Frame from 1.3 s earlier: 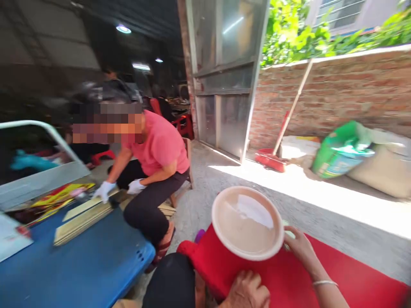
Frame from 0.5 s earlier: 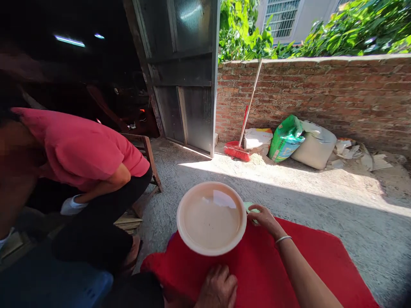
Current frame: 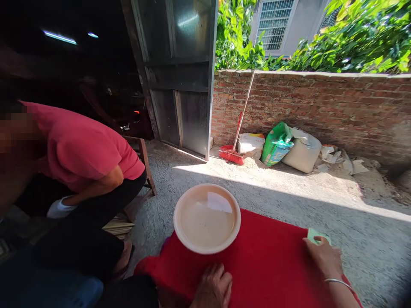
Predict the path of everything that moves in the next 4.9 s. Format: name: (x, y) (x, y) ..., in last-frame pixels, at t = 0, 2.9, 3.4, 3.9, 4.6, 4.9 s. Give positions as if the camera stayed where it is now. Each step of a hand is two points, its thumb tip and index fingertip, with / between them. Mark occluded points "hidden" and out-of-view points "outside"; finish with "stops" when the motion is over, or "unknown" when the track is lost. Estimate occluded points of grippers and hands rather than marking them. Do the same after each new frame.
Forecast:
light green scrub brush: (318, 239) (268, 300) outside outside outside outside
left hand: (223, 280)/(227, 283) (210, 261)/(217, 259) (212, 259)/(218, 259) (210, 257)/(216, 256) (183, 244)/(188, 242) (181, 240)/(185, 239)
right hand: (307, 235)/(315, 238) outside/(263, 301) outside outside unknown

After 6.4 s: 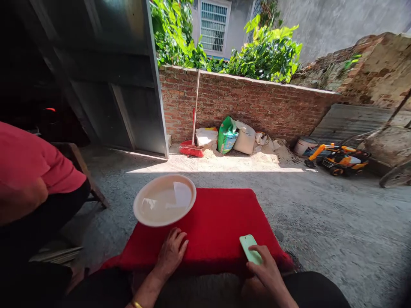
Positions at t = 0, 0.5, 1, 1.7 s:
light green scrub brush: (252, 250) (268, 234) (277, 219) (253, 213)
left hand: (184, 240)/(186, 235) (180, 236)/(183, 234) (177, 238)/(182, 234) (174, 240)/(178, 236)
right hand: (254, 256)/(252, 246) (262, 240)/(264, 235) (274, 219)/(272, 219) (251, 221)/(249, 214)

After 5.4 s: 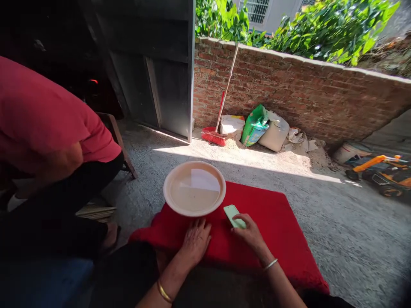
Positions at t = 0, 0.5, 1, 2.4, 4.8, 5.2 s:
light green scrub brush: (234, 217) (237, 239) (307, 259) (286, 256) (209, 273) (325, 273)
left hand: (206, 235)/(210, 227) (207, 235)/(209, 228) (206, 235)/(209, 228) (205, 232)/(209, 230) (193, 239)/(194, 221) (192, 239)/(194, 221)
right hand: (233, 229)/(234, 220) (236, 254)/(234, 242) (294, 263)/(300, 263) (276, 261)/(280, 257) (221, 292)/(213, 276) (306, 268)/(306, 269)

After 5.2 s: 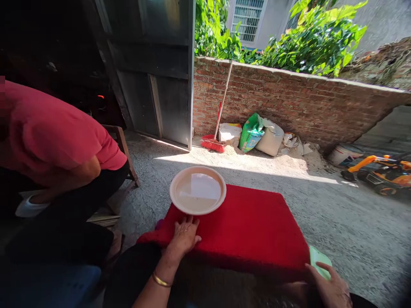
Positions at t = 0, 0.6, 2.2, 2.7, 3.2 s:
light green scrub brush: (320, 263) (315, 266) (300, 240) (243, 239) (236, 228)
right hand: (303, 259)/(304, 262) (301, 264)/(307, 265) (289, 236)/(290, 241) (245, 256)/(244, 248) (232, 240)/(233, 233)

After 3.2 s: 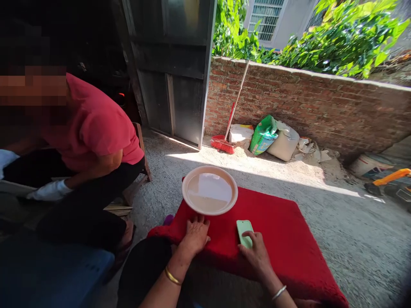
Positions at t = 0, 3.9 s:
light green scrub brush: (246, 234) (297, 219)
right hand: (242, 245)/(243, 238) (290, 215)/(295, 221)

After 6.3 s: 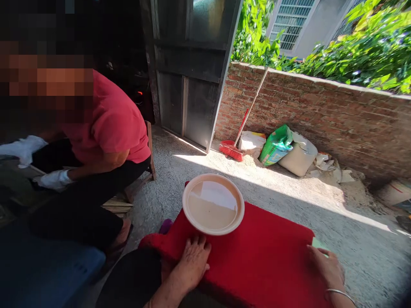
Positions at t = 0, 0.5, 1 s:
light green scrub brush: (319, 248) (287, 233) (260, 220)

